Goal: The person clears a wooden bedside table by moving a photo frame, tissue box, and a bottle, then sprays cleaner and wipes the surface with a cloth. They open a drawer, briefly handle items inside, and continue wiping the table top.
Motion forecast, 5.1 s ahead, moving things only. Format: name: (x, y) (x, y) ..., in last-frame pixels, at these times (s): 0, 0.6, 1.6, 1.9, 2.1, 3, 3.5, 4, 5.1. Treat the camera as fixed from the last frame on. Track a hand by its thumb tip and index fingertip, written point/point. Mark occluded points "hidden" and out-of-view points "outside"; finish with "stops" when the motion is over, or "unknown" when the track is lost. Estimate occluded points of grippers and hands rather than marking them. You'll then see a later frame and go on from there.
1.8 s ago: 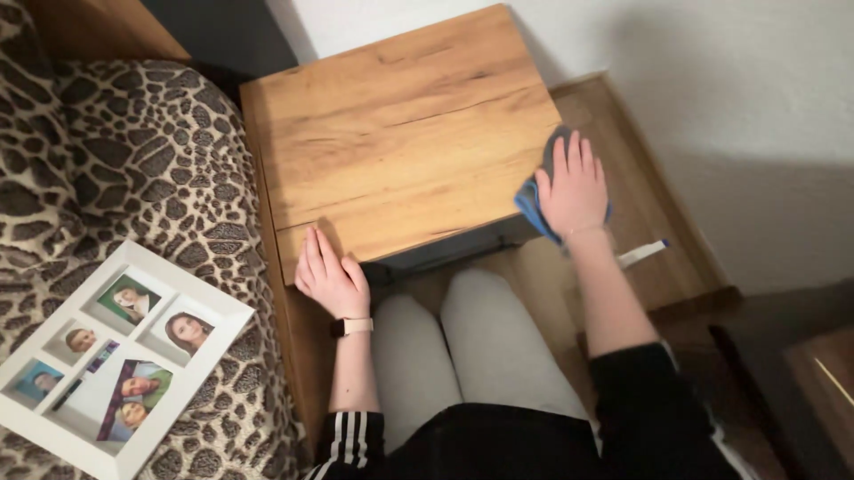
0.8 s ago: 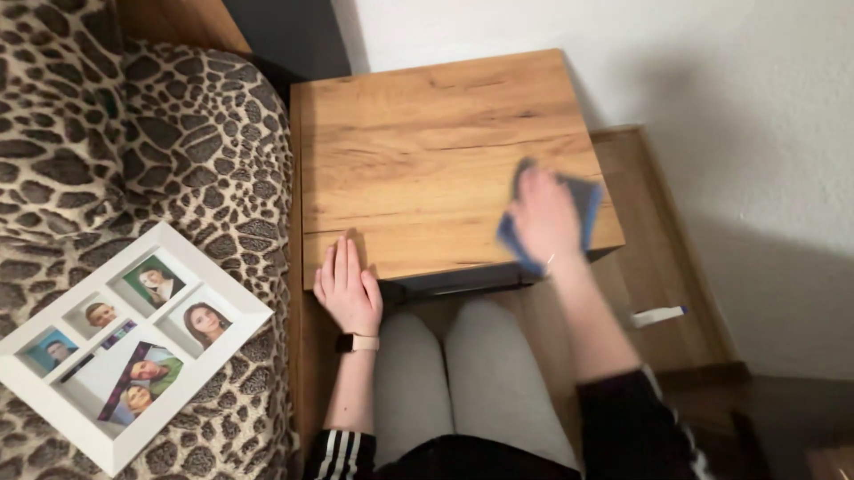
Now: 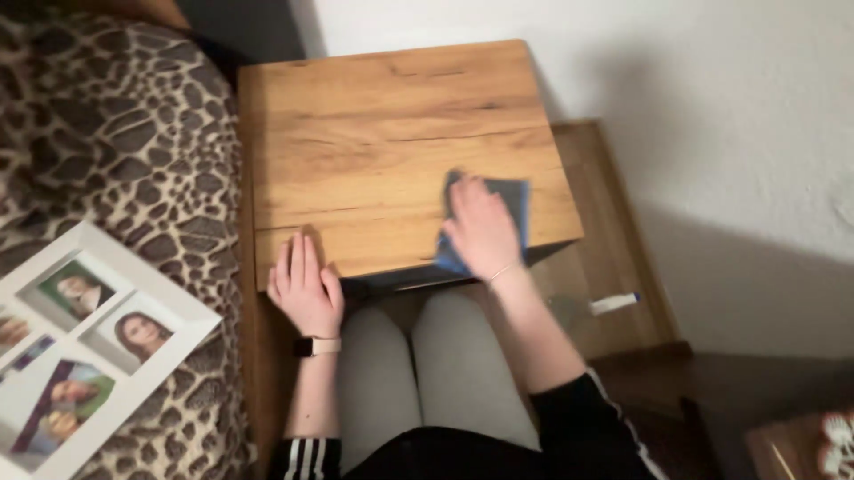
gray cloth with blue trim: (483, 223) (395, 154) (515, 68) (447, 98) (391, 141) (346, 212) (414, 247) (450, 241) (550, 221)
left hand: (325, 270)/(311, 237) (327, 271)/(311, 238) (331, 268)/(316, 241) (330, 268)/(315, 239) (328, 267)/(312, 237) (305, 324)/(291, 288) (325, 307)/(291, 280) (365, 280)/(315, 264) (358, 273)/(309, 265)
right hand: (445, 219)/(454, 181) (354, 162)/(362, 124) (492, 47)/(514, 26) (407, 94)/(420, 61) (350, 147)/(355, 107) (304, 226)/(307, 185) (386, 269)/(374, 240) (416, 261)/(411, 224) (519, 216)/(536, 187)

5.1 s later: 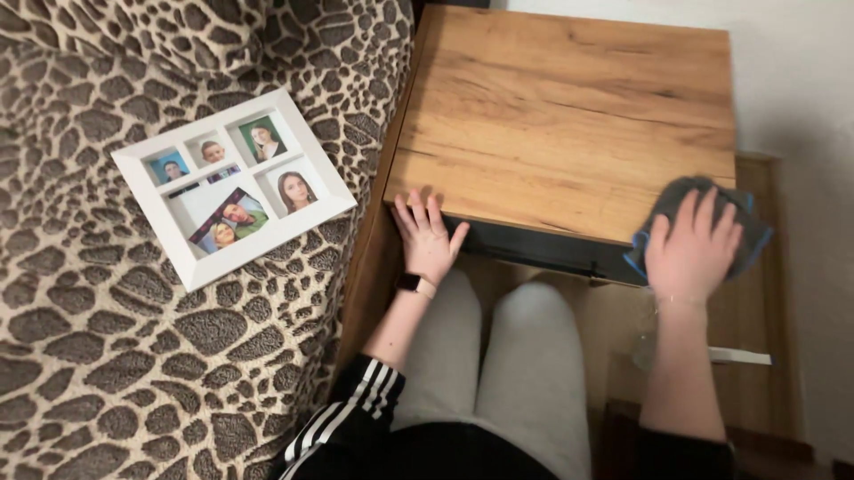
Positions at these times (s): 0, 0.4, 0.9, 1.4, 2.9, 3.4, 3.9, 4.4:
gray cloth with blue trim: (698, 232) (527, 179) (700, 124) (678, 64) (705, 65) (497, 45) (454, 57) (428, 181)
left hand: (468, 224)/(432, 197) (462, 230)/(434, 195) (444, 234)/(436, 205) (445, 227)/(433, 208) (448, 239)/(437, 218) (445, 243)/(435, 221) (445, 234)/(436, 214) (403, 253)/(394, 214)
right hand: (662, 216)/(694, 191) (484, 187)/(492, 149) (657, 102)/(689, 82) (634, 51)/(654, 34) (675, 38)/(689, 34) (453, 51)/(456, 21) (407, 64)/(406, 38) (387, 209)/(372, 172)

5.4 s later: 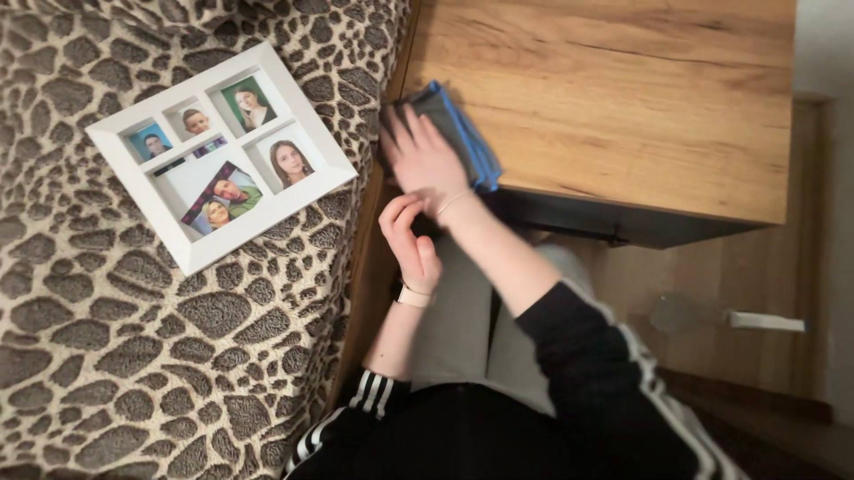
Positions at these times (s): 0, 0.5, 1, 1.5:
gray cloth with blue trim: (439, 143) (747, 178) (546, 158) (736, 117)
left hand: (421, 242)/(421, 204) (465, 200)/(431, 164) (463, 201)/(430, 166) (461, 208)/(432, 170)
right hand: (396, 174)/(386, 131) (688, 155)/(731, 123) (499, 159)/(497, 120) (690, 88)/(730, 51)

